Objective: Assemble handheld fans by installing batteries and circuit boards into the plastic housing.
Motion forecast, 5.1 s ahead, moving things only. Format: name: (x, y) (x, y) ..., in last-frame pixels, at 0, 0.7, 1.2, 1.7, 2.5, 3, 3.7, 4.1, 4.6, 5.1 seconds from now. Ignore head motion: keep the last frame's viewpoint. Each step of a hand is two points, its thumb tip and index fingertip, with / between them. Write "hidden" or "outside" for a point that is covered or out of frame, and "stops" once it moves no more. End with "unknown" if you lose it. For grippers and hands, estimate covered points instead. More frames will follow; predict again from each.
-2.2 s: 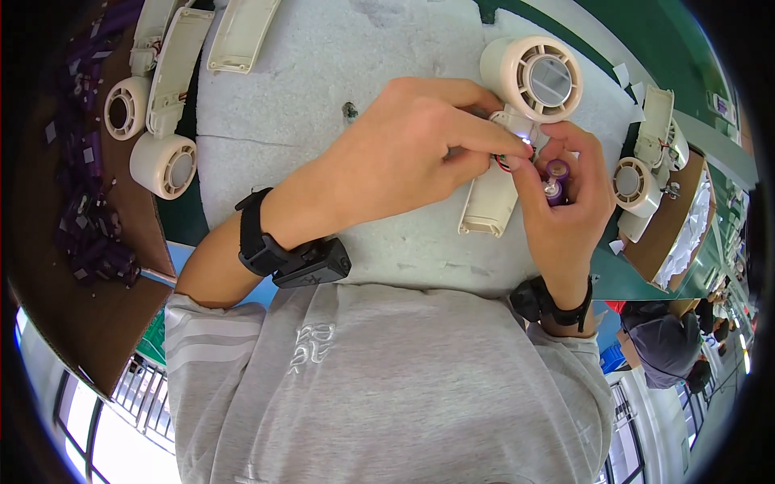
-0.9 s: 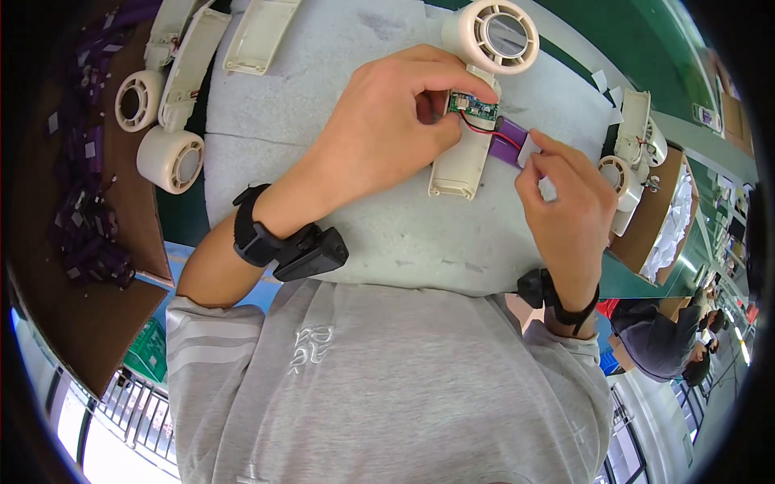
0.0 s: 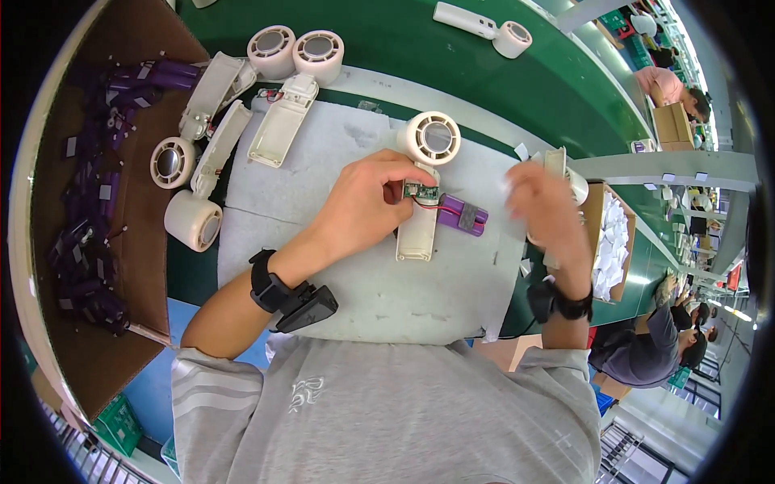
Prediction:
cream handheld fan housing: (423, 184) (417, 183) (416, 187) (418, 185) (423, 183) (424, 178) (432, 176) (422, 176) (463, 120) (545, 48)
purple battery pack: (463, 215) (453, 253) (450, 254) (427, 228) (424, 221) (423, 219) (420, 217) (426, 214) (450, 158) hidden
small green circuit board: (421, 191) (420, 185) (428, 185) (430, 185) (427, 186) (420, 184) (419, 184) (422, 181) (457, 127) hidden
left hand: (405, 202)/(429, 184) (402, 199)/(424, 175) (409, 202)/(431, 177) (413, 198)/(429, 177) (416, 201)/(426, 177) (418, 213)/(433, 168) (421, 216)/(436, 169) (415, 216)/(425, 174) (423, 186)/(434, 150) (380, 138)/(361, 144)
right hand: (523, 186)/(524, 175) (454, 259)/(441, 199) (457, 301)/(434, 218) (429, 260)/(430, 205) (427, 259)/(427, 223) (432, 247)/(438, 190) (430, 253)/(436, 186) (427, 248)/(430, 188) (446, 201)/(465, 155) (387, 39)/(395, 7)

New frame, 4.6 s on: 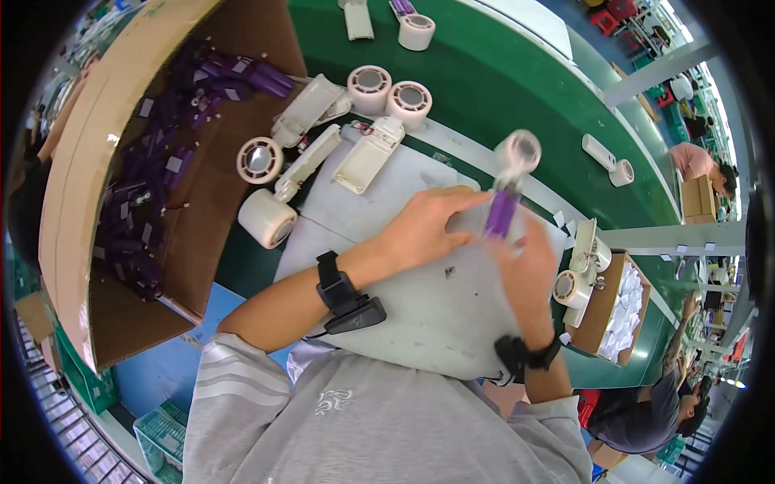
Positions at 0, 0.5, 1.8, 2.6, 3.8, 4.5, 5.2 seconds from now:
cream handheld fan housing: (510, 181) (601, 182) stops
purple battery pack: (500, 214) hidden (605, 184) stops
cream handheld fan housing: (383, 138) (383, 138) (450, 168) (464, 248) (464, 248) (464, 248) (479, 251)
purple battery pack: hidden hidden (276, 175) (504, 244) (497, 260) (518, 284) (497, 282)
left hand: (474, 235)/(488, 205) (458, 188)/(439, 189) (284, 136)/(271, 125) (496, 246)/(511, 223) (474, 265)/(491, 249) (455, 268)/(472, 236) (464, 275)/(463, 257)
right hand: (488, 251)/(511, 213) (465, 101)/(474, 72) (462, 148)/(458, 109) (526, 253)/(525, 228) (517, 278)/(516, 271) (529, 253)/(520, 247) (470, 271)/(479, 260)

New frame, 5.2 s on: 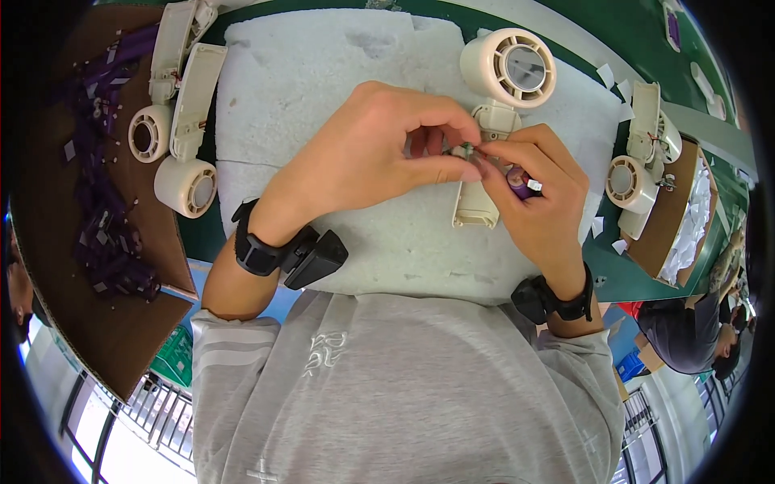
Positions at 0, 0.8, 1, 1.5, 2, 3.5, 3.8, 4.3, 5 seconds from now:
small green circuit board: (464, 151) (465, 145) (472, 147) (460, 154) (458, 136) (471, 145) (471, 145) (489, 135) (500, 140)
left hand: (464, 177)/(459, 148) (451, 162)/(478, 156) (451, 169)/(475, 165) (477, 183)/(481, 166) (460, 160)/(478, 145) (451, 163)/(477, 140) (449, 158)/(480, 136) (455, 153)/(501, 123) (454, 148)/(483, 128)
right hand: (478, 165)/(487, 148) (484, 160)/(492, 160) (483, 165)/(493, 164) (478, 183)/(484, 176) (490, 168)/(493, 157) (490, 166)/(496, 164) (492, 163)/(496, 162) (491, 152)/(508, 130) (483, 150)/(505, 115)

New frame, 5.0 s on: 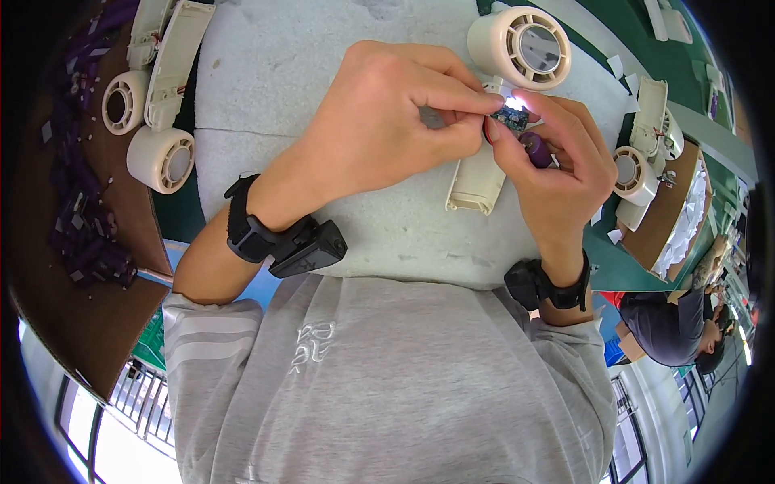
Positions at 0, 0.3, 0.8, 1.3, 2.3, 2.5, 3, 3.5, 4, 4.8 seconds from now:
cream handheld fan housing: (498, 114) (498, 112) (499, 111) (498, 113) (501, 111) (493, 110) (502, 109) (486, 104) (484, 87) (470, 78)
purple battery pack: (536, 150) (528, 158) (538, 158) (543, 159) (540, 159) (531, 157) (535, 160) (519, 142) (534, 155) (528, 202)
small green circuit board: (510, 116) (501, 108) (497, 123) (497, 118) (500, 117) (489, 121) (497, 120) (481, 112) (481, 100) (480, 92)
left hand: (460, 121)/(492, 103) (474, 129)/(498, 99) (471, 139)/(502, 101) (473, 141)/(499, 99) (468, 128)/(512, 115) (467, 126)/(507, 112) (468, 127)/(504, 112) (453, 120)/(491, 101) (455, 112)/(484, 91) (441, 117)/(481, 83)
right hand: (489, 126)/(517, 92) (503, 122)/(516, 99) (503, 138)/(514, 119) (507, 132)/(518, 115) (554, 178)/(561, 166) (548, 176)/(551, 166) (539, 168)/(548, 170) (531, 168)/(536, 164) (581, 117)/(607, 76) (542, 277)/(491, 127)

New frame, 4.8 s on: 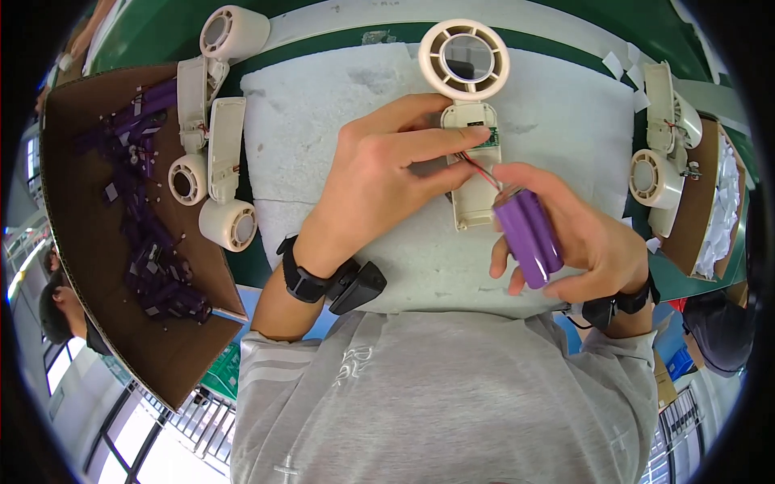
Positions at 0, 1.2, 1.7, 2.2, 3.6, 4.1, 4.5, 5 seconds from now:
cream handheld fan housing: (470, 126) (485, 129) (491, 119) (494, 118) (491, 103) hidden hidden hidden
purple battery pack: (529, 237) (480, 212) (490, 194) (490, 189) (491, 163) hidden hidden hidden
cream handheld fan housing: (225, 177) (225, 177) (225, 177) (225, 177) (225, 177) (225, 177) (230, 199) (237, 149)
left hand: (454, 166)/(479, 130) (462, 158)/(486, 130) (466, 149)/(483, 129) (466, 152)/(480, 128) (473, 168)/(484, 117) (395, 87)/(379, 30) (250, 124)/(236, 101) (215, 165)/(196, 116)
right hand: (552, 305)/(491, 171) (488, 245)/(473, 206) (493, 229)/(496, 186) (496, 231)/(491, 181) (488, 216)/(479, 145) (561, 62)/(575, 13) (499, 151)/(492, 134) (481, 178)/(479, 115)

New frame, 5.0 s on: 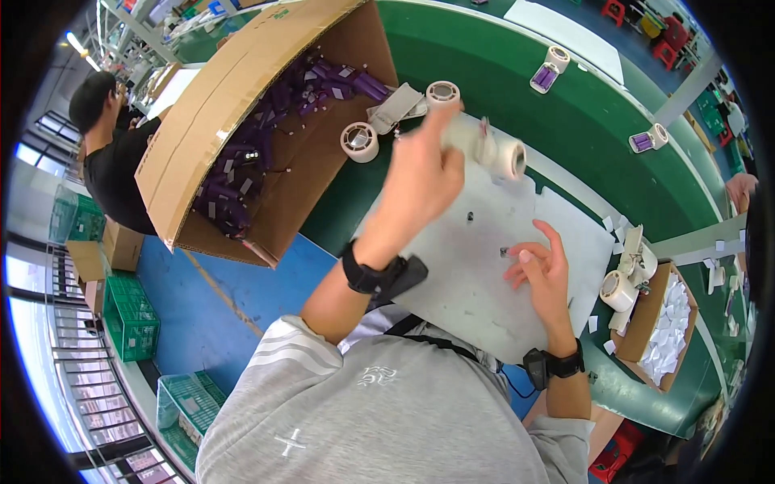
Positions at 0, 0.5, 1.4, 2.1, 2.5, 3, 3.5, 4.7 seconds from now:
cream handheld fan housing: (482, 145) (505, 228) (530, 238) stops
purple battery pack: hidden hidden hidden (557, 262) (554, 271) (542, 275) (546, 273) (537, 277)
small green circuit board: hidden (479, 218) (512, 229) (507, 236) (503, 240) (508, 252) (511, 253) (530, 254)
left hand: (439, 143)/(453, 120) (491, 262)/(497, 249) (355, 63)/(347, 66) (540, 224)/(543, 210) (504, 246)/(513, 228) (508, 254)/(518, 243) (513, 254)/(523, 241) (502, 259)/(520, 258)
right hand: (521, 252)/(530, 224) (514, 255)/(540, 214) (527, 255)/(544, 224) (538, 258)/(560, 244) (531, 259)/(548, 254) (521, 263)/(533, 258) (522, 263)/(538, 261) (519, 268)/(530, 259)

